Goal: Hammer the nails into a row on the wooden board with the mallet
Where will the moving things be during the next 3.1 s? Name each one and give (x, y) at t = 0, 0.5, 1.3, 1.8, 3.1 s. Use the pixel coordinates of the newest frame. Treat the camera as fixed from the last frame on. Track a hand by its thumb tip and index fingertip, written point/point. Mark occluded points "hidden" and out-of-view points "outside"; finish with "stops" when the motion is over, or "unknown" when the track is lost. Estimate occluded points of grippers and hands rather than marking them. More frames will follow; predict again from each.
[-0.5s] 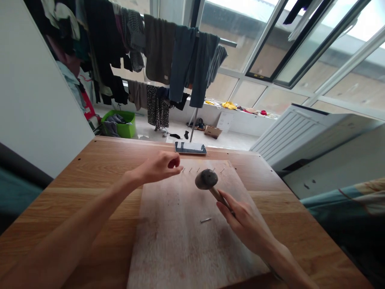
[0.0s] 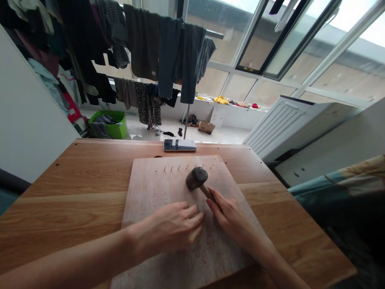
black rubber mallet with wooden handle: (204, 189) (204, 189) (204, 189) (204, 190) (173, 167)
left hand: (196, 227)/(200, 226) (190, 242)/(187, 237) (161, 176)/(167, 177) (157, 167)/(158, 167) (155, 170)/(158, 164)
right hand: (208, 200)/(202, 193) (208, 199)/(202, 193) (208, 200)/(204, 193) (208, 200)/(203, 193) (175, 178)/(172, 173)

